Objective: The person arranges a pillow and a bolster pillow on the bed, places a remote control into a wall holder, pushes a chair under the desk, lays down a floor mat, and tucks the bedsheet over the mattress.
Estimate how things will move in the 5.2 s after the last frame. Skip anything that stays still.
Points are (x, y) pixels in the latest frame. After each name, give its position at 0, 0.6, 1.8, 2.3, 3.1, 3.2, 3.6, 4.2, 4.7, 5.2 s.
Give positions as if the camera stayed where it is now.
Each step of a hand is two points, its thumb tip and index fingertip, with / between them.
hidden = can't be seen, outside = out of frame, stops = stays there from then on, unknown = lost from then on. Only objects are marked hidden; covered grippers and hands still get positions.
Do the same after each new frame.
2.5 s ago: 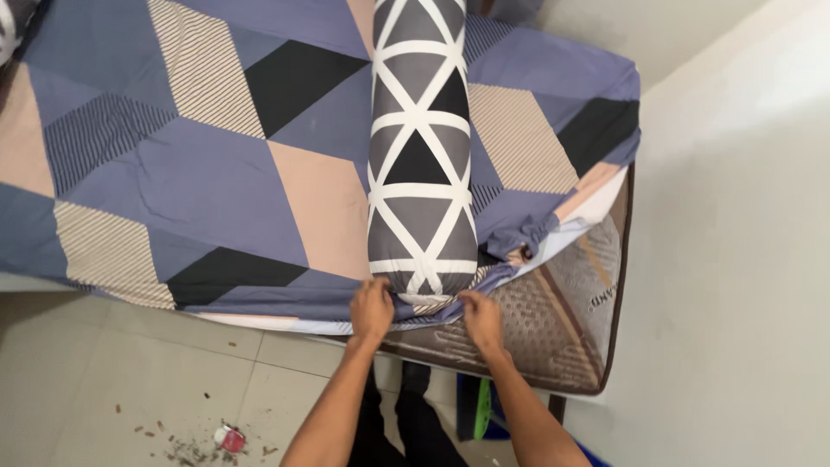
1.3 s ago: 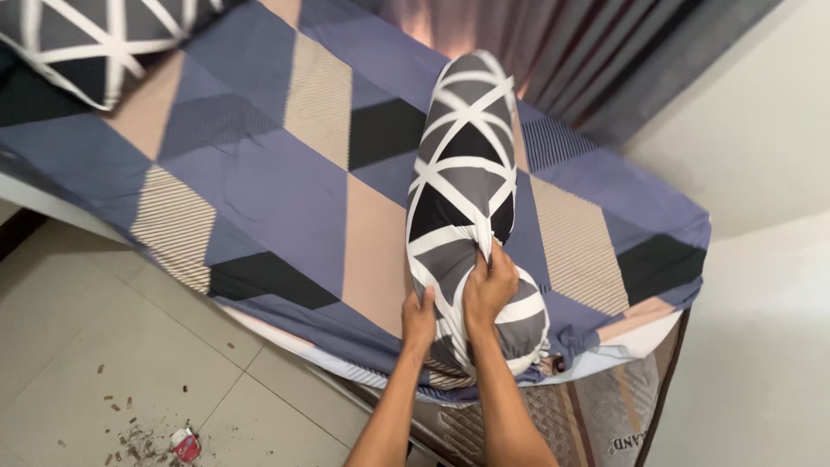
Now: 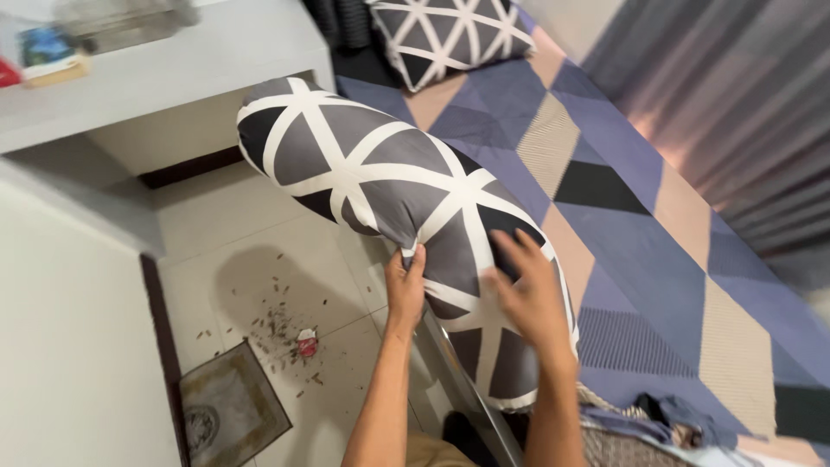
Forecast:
grey, black and white patterned bolster pillow: (428, 208) (384, 169) (351, 182) (290, 238) (282, 232) (287, 233) (336, 229) (340, 231) (313, 243) (329, 242)
left hand: (421, 247)/(428, 242) (410, 213)/(410, 203) (312, 217)/(296, 183) (273, 205)/(272, 193) (267, 196)/(260, 184) (270, 197)/(264, 186) (303, 217)/(281, 190) (299, 212)/(298, 196) (295, 216)/(291, 199) (299, 209)/(295, 200)
right hand: (487, 274)/(500, 233) (435, 235)/(422, 188) (406, 190)/(392, 169) (384, 190)/(379, 172) (318, 184)/(309, 175) (322, 180)/(317, 173) (335, 180)/(329, 168) (347, 179)/(343, 169) (347, 229)/(339, 178) (362, 202)/(356, 194)

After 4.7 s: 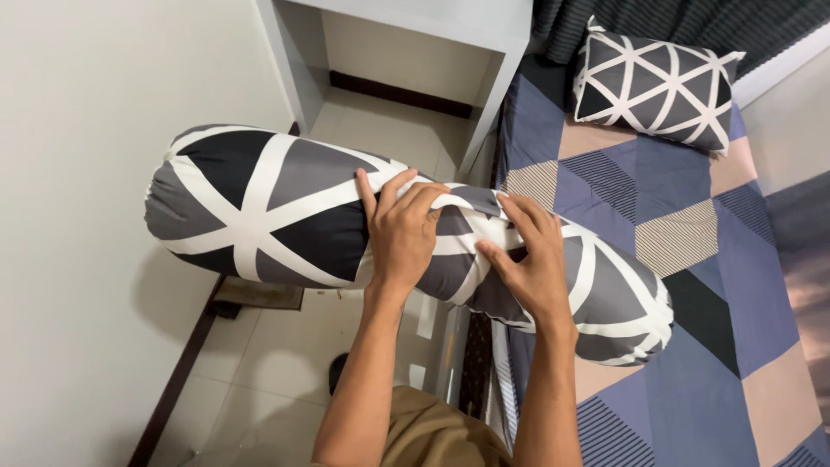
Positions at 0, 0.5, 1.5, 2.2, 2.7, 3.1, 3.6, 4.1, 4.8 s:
grey, black and white patterned bolster pillow: (428, 236) (441, 242) (406, 221) (376, 212) (379, 197) (412, 179) (469, 154) (511, 159) (559, 172)
left hand: (439, 209)/(445, 193) (448, 205)/(450, 195) (409, 181)/(411, 170) (382, 178)/(385, 166) (383, 169)/(391, 157) (419, 157)/(428, 148) (478, 141)/(489, 137) (521, 153)/(532, 153) (567, 176)/(577, 180)
right hand: (479, 247)/(500, 198) (502, 228)/(500, 218) (471, 209)/(470, 198) (443, 209)/(441, 197) (442, 199)/(441, 189) (472, 194)/(472, 186) (517, 188)/(520, 181) (540, 207)/(545, 200) (574, 220)/(580, 214)

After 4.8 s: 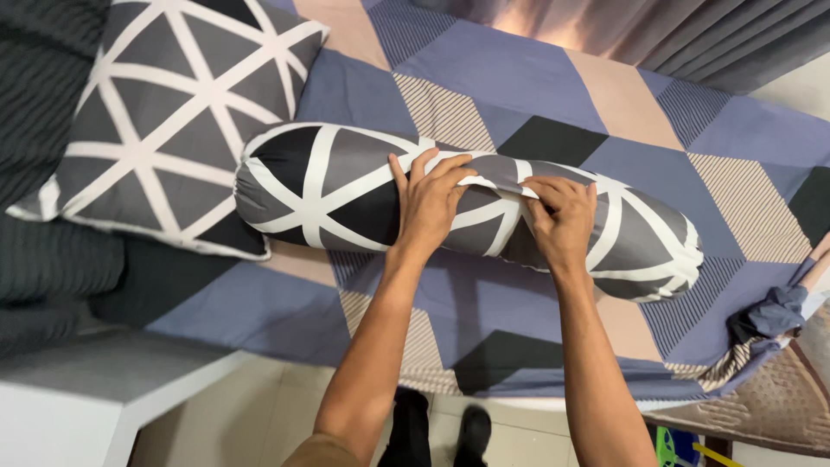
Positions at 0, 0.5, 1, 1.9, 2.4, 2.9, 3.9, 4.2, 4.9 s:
grey, black and white patterned bolster pillow: (467, 202) (453, 160) (450, 154) (450, 139) stops
left hand: (465, 185)/(475, 174) (441, 165)/(439, 138) (434, 170)/(434, 134) (491, 242)/(489, 205) (617, 374)/(623, 342) outside outside outside outside
right hand: (529, 199)/(523, 187) (484, 187)/(488, 158) (477, 187)/(486, 152) (529, 245)/(547, 209) (698, 384)/(718, 358) outside outside outside outside

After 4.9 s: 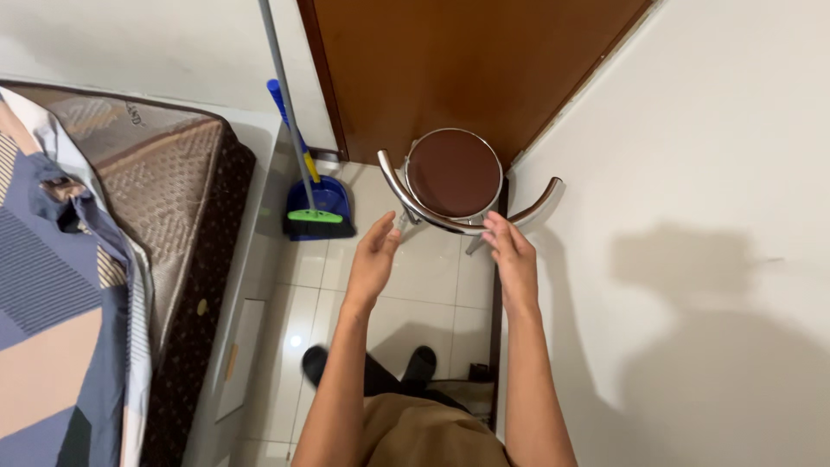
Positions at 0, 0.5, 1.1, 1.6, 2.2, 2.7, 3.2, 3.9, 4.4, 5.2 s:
chrome chair with round brown seat: (454, 174) (454, 174) (454, 174) (454, 174) (454, 174) (427, 213) (364, 275) outside outside outside
left hand: (398, 232)/(394, 212) (379, 207)/(390, 199) (442, 248)/(455, 205) (438, 248)/(458, 219) (446, 244)/(448, 238) (434, 256)/(441, 241) (391, 325)/(390, 297) outside outside outside
right hand: (503, 220)/(491, 214) (503, 214)/(487, 213) (472, 259)/(461, 225) (485, 262)/(465, 223) (485, 251)/(470, 244) (491, 241)/(461, 240) (434, 284)/(407, 289) (290, 463)/outside outside outside

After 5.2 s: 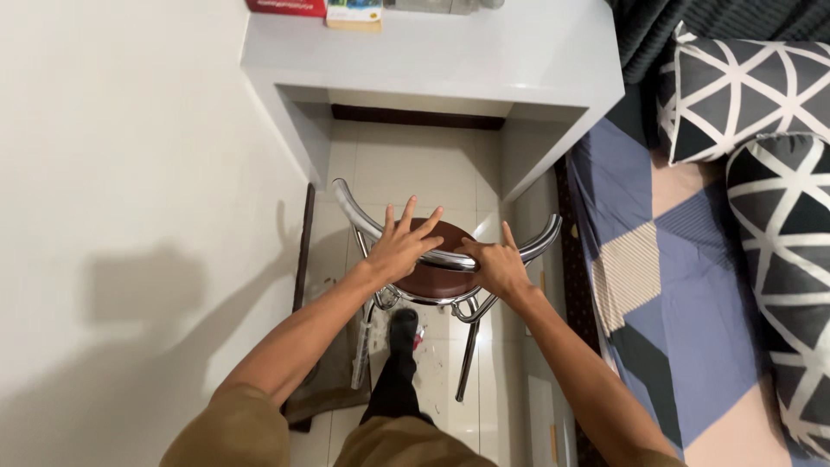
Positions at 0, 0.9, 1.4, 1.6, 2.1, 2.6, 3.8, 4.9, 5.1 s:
chrome chair with round brown seat: (434, 259) (404, 203) (412, 190) (408, 184) (408, 192) (410, 179) (431, 130) (417, 36) (417, 20)
left hand: (402, 250)/(438, 239) (386, 245)/(398, 237) (399, 261)/(405, 235) (400, 258)/(407, 235) (394, 250)/(402, 233) (388, 237)/(397, 241) (404, 194)/(410, 195) (408, 107)/(408, 74) (407, 95)/(407, 65)
right hand: (465, 285)/(456, 253) (436, 256)/(428, 238) (436, 252)/(430, 246) (437, 240)/(427, 240) (443, 241)/(427, 232) (443, 243)/(431, 231) (456, 204)/(441, 196) (432, 108)/(423, 91) (413, 94)/(424, 59)

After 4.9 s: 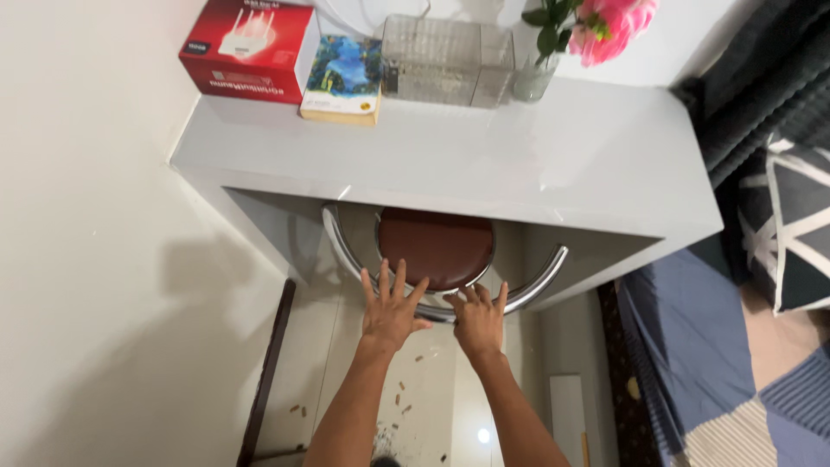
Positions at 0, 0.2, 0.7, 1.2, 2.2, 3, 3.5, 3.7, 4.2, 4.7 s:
chrome chair with round brown seat: (434, 240) (432, 227) (431, 216) (425, 222) (417, 217) (419, 224) (415, 231) stops
left hand: (433, 328)/(426, 279) (429, 312)/(423, 267) (427, 290)/(425, 252) (424, 284)/(420, 253) (424, 248)/(417, 223) (423, 248)/(415, 226) (419, 255)/(408, 227) (414, 259)/(403, 227) (410, 312)/(395, 282) outside/(438, 450)
right hand: (463, 318)/(447, 295) (437, 309)/(446, 264) (432, 286)/(443, 253) (428, 284)/(438, 250) (427, 246)/(437, 217) (424, 249)/(435, 217) (425, 258)/(437, 228) (424, 266)/(433, 234) (452, 310)/(459, 275) outside/(500, 432)

